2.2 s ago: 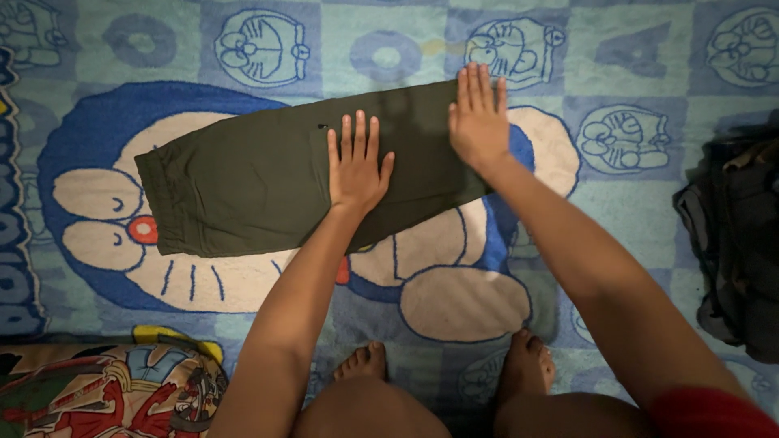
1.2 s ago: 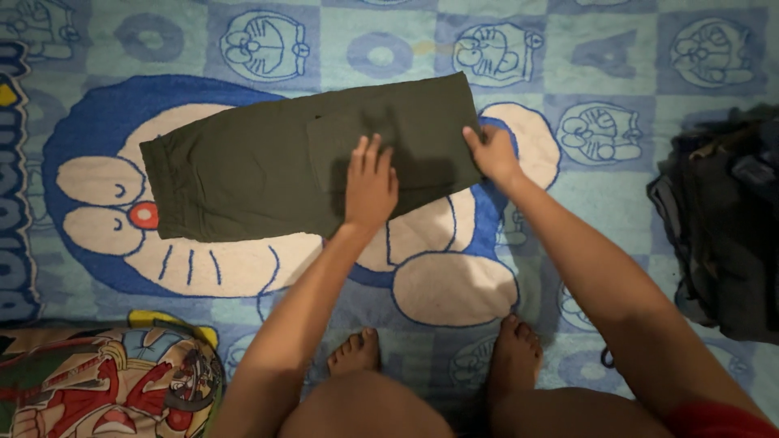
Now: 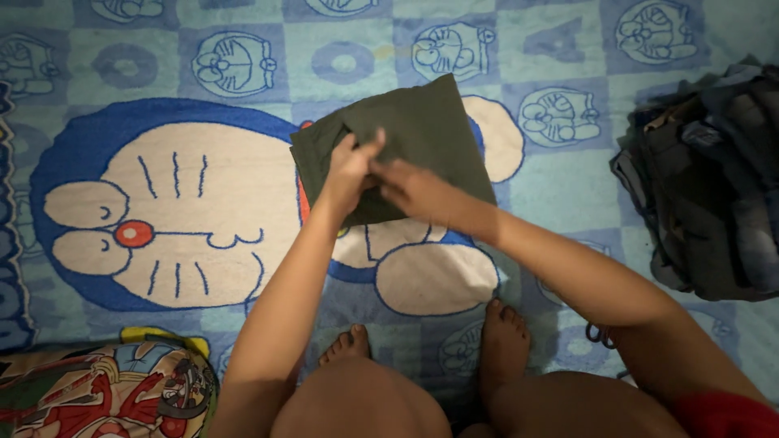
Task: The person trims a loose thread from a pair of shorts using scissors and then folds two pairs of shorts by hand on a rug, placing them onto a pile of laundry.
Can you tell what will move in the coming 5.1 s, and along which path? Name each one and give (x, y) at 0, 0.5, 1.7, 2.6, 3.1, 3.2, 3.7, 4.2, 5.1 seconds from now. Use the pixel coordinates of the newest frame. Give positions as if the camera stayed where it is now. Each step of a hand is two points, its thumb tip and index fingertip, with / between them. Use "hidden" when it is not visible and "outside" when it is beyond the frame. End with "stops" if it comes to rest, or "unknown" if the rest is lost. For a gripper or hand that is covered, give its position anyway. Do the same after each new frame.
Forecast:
olive green cargo pants: (396, 152) (378, 151) (386, 157) (392, 161) (412, 166) (432, 168) (582, 216) (681, 346) outside
left hand: (366, 131)/(373, 137) (329, 154)/(320, 133) (360, 158)/(329, 128) (338, 160)/(303, 170) (365, 161)/(349, 146) (377, 157)/(365, 149) (634, 185)/(619, 167) outside outside
right hand: (390, 190)/(380, 168) (453, 160)/(450, 150) (415, 129)/(426, 92) (450, 142)/(466, 120) (470, 141)/(478, 140) (500, 146)/(503, 148) (681, 263)/(654, 251) outside/(777, 423) outside

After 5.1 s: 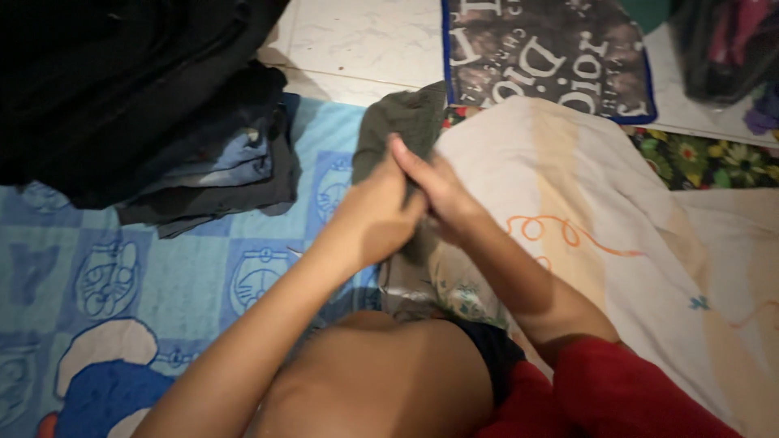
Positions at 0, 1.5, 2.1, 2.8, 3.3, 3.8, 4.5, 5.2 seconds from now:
olive green cargo pants: (402, 131) (496, 146) (496, 146) (496, 146) (496, 146) hidden hidden hidden
black leggings: (91, 43) (91, 43) (91, 43) (91, 43) outside outside outside outside
left hand: (415, 183)/(386, 140) (401, 176)/(402, 166) (345, 183)/(346, 173) (122, 203)/(136, 187) outside outside outside outside
right hand: (408, 147)/(390, 152) (518, 132)/(546, 103) (435, 132)/(445, 112) (36, 67)/outside outside outside outside outside

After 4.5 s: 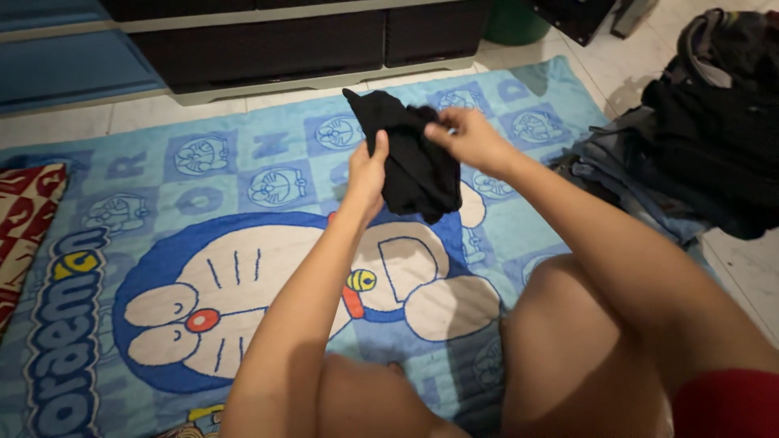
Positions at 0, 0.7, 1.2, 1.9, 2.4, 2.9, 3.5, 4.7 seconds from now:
black leggings: (411, 156) (425, 161) (424, 157) (426, 148) (414, 150) (421, 145) (457, 139) (424, 137)
left hand: (382, 134)/(394, 133) (383, 133)/(382, 125) (408, 100)/(415, 118) (394, 107)/(391, 124) (358, 107)/(350, 116) (381, 107)/(369, 108) (405, 115)/(408, 114) (353, 131)/(365, 81)
right hand: (427, 137)/(432, 129) (549, 51)/(538, 43) (521, 124)/(532, 40) (556, 93)/(568, 80) (533, 96)/(535, 73) (558, 65)/(557, 88) (673, 55)/(705, 44) (571, 112)/(556, 82)

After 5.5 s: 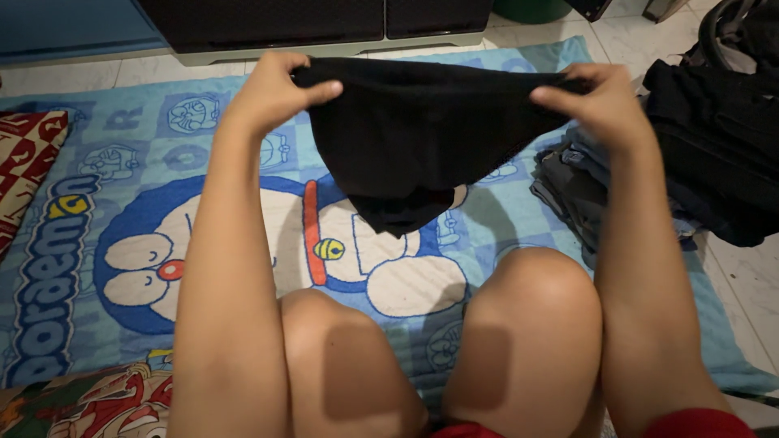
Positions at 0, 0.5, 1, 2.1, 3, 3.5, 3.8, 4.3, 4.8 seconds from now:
black leggings: (414, 131) (431, 121) (426, 152) (398, 163) (403, 124) (402, 134) (393, 119) (391, 101) (402, 54)
left hand: (338, 91)/(313, 82) (386, 49)/(383, 55) (426, 106)/(421, 109) (397, 67)/(398, 90) (399, 46)/outside outside/(330, 2) outside outside (275, 4)/outside
right hand: (540, 99)/(559, 98) (548, 52)/(561, 65) (482, 87)/(492, 97) (411, 196)/(403, 169) (460, 115)/(432, 127) (425, 196)/(411, 209) (421, 138)/(395, 150) (489, 66)/(475, 77) (505, 8)/outside

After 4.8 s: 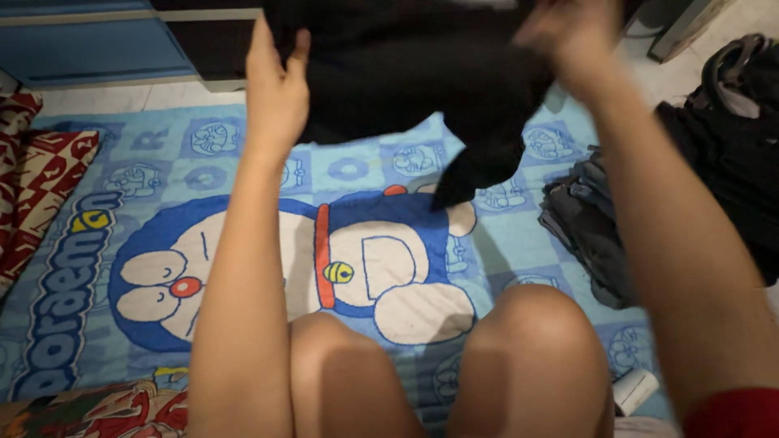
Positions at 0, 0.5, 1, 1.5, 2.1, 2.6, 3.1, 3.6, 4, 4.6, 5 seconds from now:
black leggings: (420, 79) (422, 109) (414, 99) (402, 118) (399, 126) (380, 154) (462, 68) (426, 233) (421, 238) (387, 250) (387, 258)
left hand: (307, 34)/outside (315, 40)/(296, 40) (311, 26)/(278, 7) (298, 34)/(272, 15) (301, 34)/(281, 27) (310, 35)/(291, 6) (277, 78)/(286, 53) (277, 290)/(288, 281) (309, 253)/(299, 264) (329, 243)/(320, 230) (379, 248)/(367, 230)
right hand: (519, 40)/(522, 25) (519, 58)/(518, 43) (525, 71)/(524, 54) (517, 80)/(531, 55) (504, 126)/(515, 114) (489, 214)/(485, 194) (627, 68)/(625, 59) (479, 255)/(475, 242) (468, 230)/(467, 235) (455, 243)/(453, 250) (482, 206)/(477, 209)

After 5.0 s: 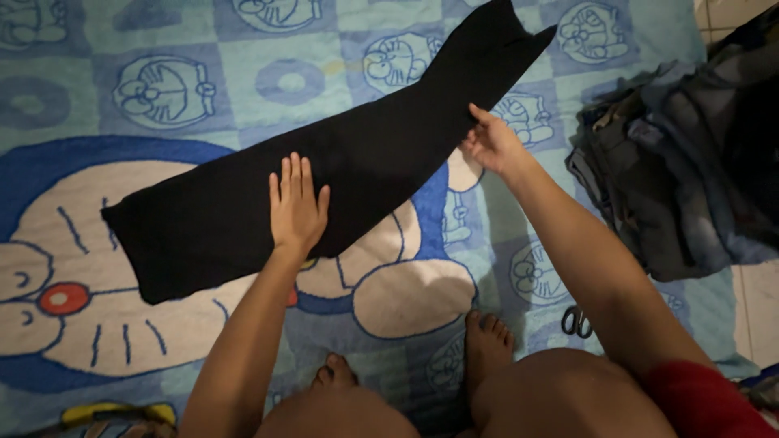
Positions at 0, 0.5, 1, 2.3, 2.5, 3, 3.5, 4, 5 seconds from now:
black leggings: (335, 176) (340, 178) hidden (347, 183) (349, 179) (351, 176) (356, 176) (356, 173) (343, 177)
right hand: (472, 108)/(463, 109) (558, 35)/(551, 33) unknown

